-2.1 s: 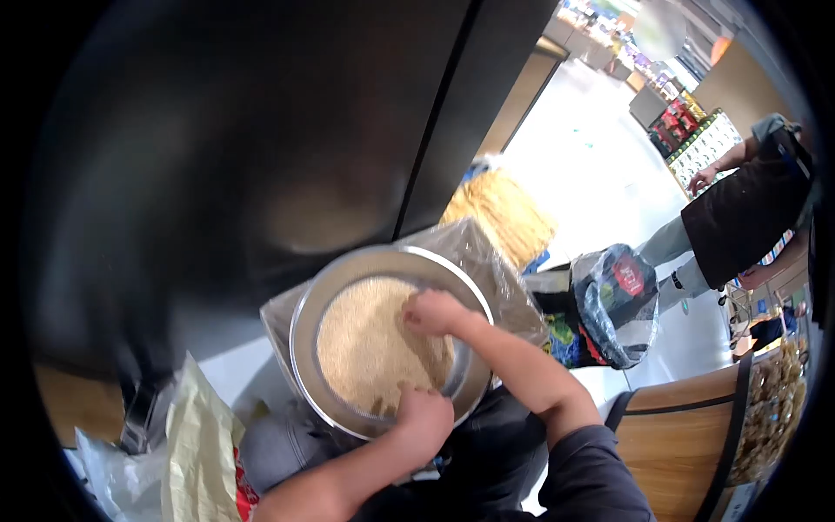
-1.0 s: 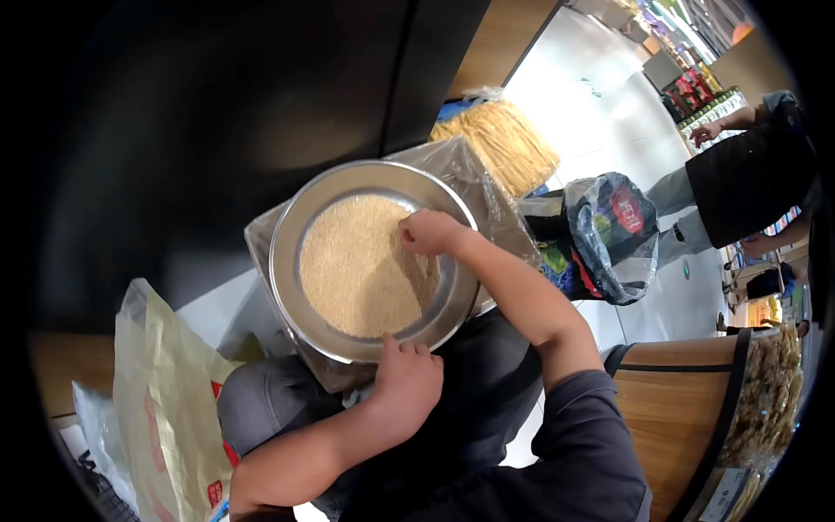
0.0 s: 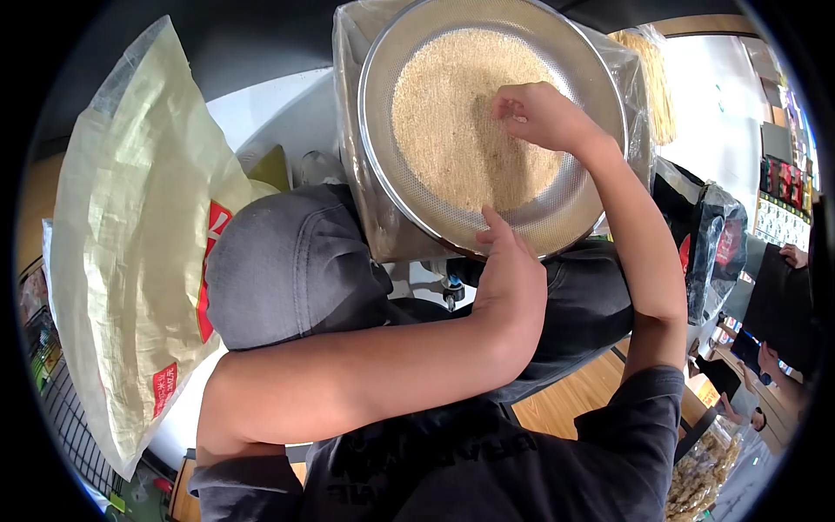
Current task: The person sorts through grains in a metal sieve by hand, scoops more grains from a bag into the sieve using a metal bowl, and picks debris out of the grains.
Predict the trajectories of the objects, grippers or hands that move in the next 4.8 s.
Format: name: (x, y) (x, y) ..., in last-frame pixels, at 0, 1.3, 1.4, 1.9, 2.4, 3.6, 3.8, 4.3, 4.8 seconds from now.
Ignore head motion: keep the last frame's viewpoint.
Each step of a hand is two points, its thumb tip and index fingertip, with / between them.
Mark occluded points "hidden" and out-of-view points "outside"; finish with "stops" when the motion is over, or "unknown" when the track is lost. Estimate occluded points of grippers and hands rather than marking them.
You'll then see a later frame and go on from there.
round metal sieve with grains: (491, 125) (480, 144) (479, 145) (500, 126) (541, 134) stops
left hand: (489, 288)/(495, 254) (493, 294)/(498, 258) (493, 295)/(497, 259) (512, 276)/(508, 252) (513, 266)/(503, 252) stops
right hand: (511, 122)/(503, 111) (506, 121)/(507, 112) (508, 121)/(508, 112) (515, 113)/(509, 105) (549, 110)/(544, 109) (626, 100)/(631, 107) (626, 101)/(632, 109) (623, 103)/(630, 108) (629, 119)/(628, 120)

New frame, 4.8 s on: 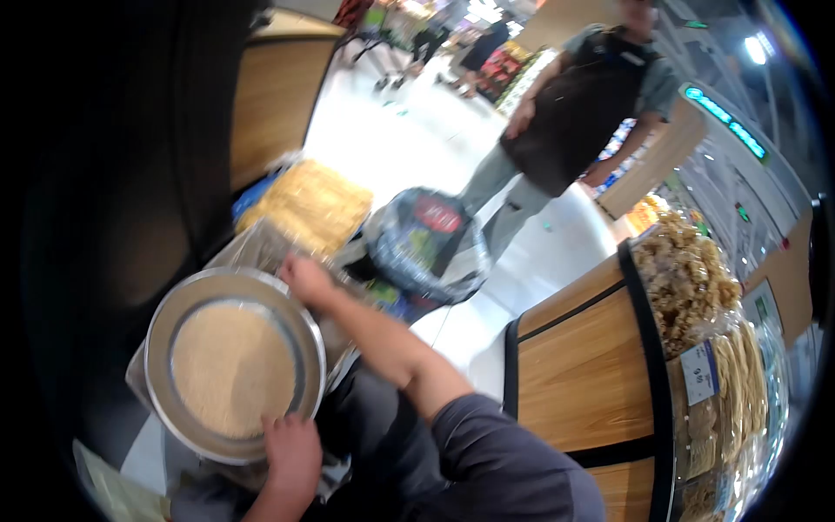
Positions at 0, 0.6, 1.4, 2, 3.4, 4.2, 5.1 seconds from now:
left hand: (307, 432)/(304, 432) (312, 430)/(300, 431) (304, 443)/(297, 445) (301, 474)/(292, 470) outside (333, 474)/(333, 474) (411, 289)/(377, 260)
right hand: (285, 271)/(288, 270) (299, 302)/(300, 300) (303, 310)/(306, 313) (349, 295)/(344, 277) (516, 407)/(509, 403) (494, 322)/(485, 319) (579, 461)/(582, 466)

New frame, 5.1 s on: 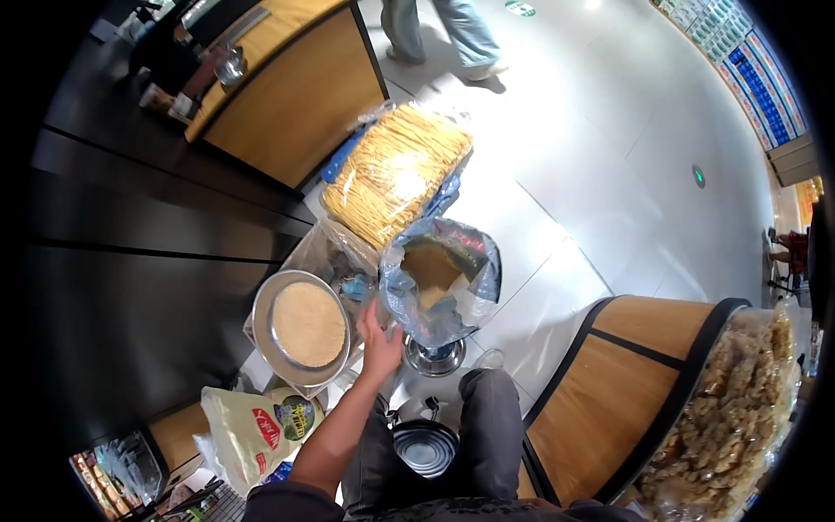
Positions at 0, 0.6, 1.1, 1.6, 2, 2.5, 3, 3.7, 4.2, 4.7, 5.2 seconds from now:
plastic-lined cardboard box: (320, 303) (320, 303) (320, 303) (320, 303) (320, 303) (320, 303) (320, 303) (320, 303) (320, 303) (336, 312) (329, 316)
left hand: (397, 326)/(371, 301) (355, 454)/(356, 451) (292, 444)/(295, 440) (369, 399)/(370, 394) (386, 412)/(388, 409) (398, 428)/(398, 424) (385, 433)/(385, 429) (343, 393)/(344, 387) (363, 382)/(368, 378) (360, 369)/(363, 361) (365, 369)/(367, 361)
right hand: (508, 488)/(506, 493) (527, 463)/(526, 470) (377, 400)/(382, 395) (325, 337)/(321, 332) (334, 339)/(333, 338) (345, 329)/(342, 328) (344, 328)/(342, 327) (342, 331)/(343, 329) (317, 326)/(317, 323) (358, 299)/(361, 298) (330, 322)/(326, 318)

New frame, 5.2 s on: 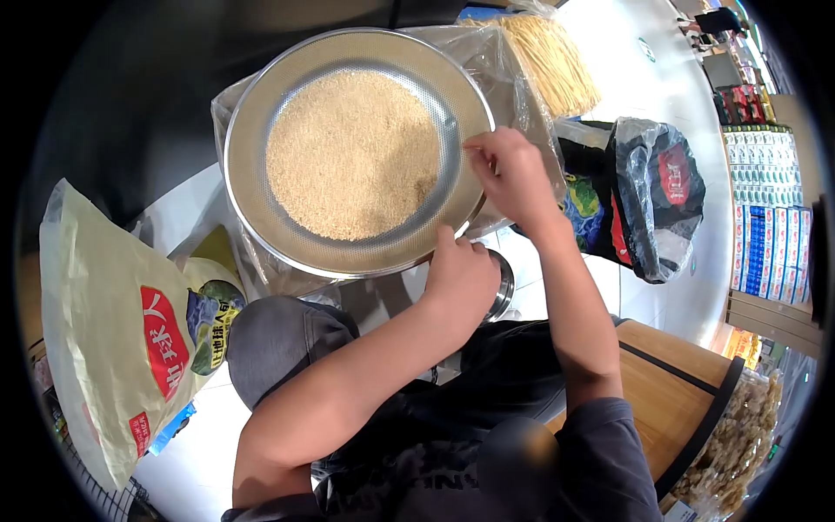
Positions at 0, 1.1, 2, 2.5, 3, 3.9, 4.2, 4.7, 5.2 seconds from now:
left hand: (467, 279)/(470, 266) (441, 288)/(442, 277) (442, 291)/(440, 281) (441, 299)/(441, 284) (446, 299)/(443, 285) (441, 300)/(445, 281) (439, 298)/(446, 278) (439, 297)/(447, 276) (452, 292)/(451, 278)
right hand: (476, 155)/(471, 144) (413, 197)/(409, 192) (410, 198)/(410, 193) (410, 190)/(409, 187) (501, 113)/(502, 105) (391, 121)/(387, 118) (397, 122)/(393, 118) stops

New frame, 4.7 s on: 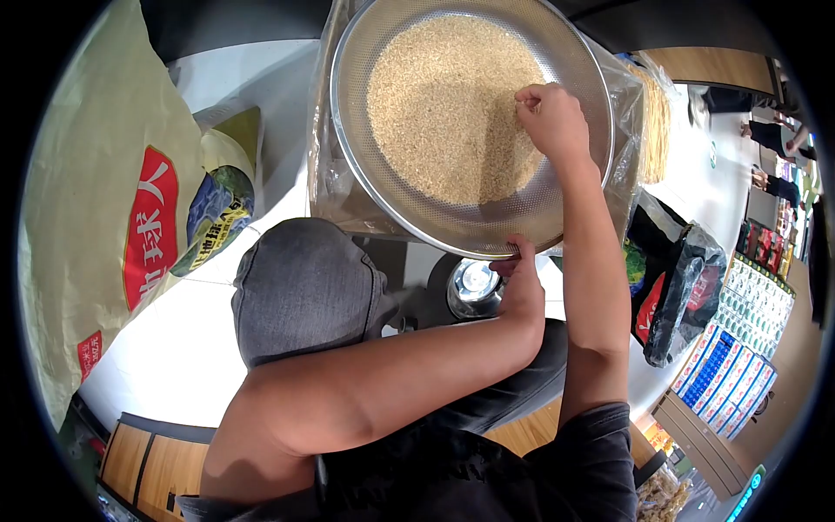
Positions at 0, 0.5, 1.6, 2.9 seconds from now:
left hand: (485, 295)/(497, 276) (495, 294)/(497, 278) (493, 310)/(497, 290) (491, 303)/(498, 282)
right hand: (525, 108)/(522, 99) (524, 107)/(521, 104) (547, 125)/(547, 126) (580, 163)/(569, 156)

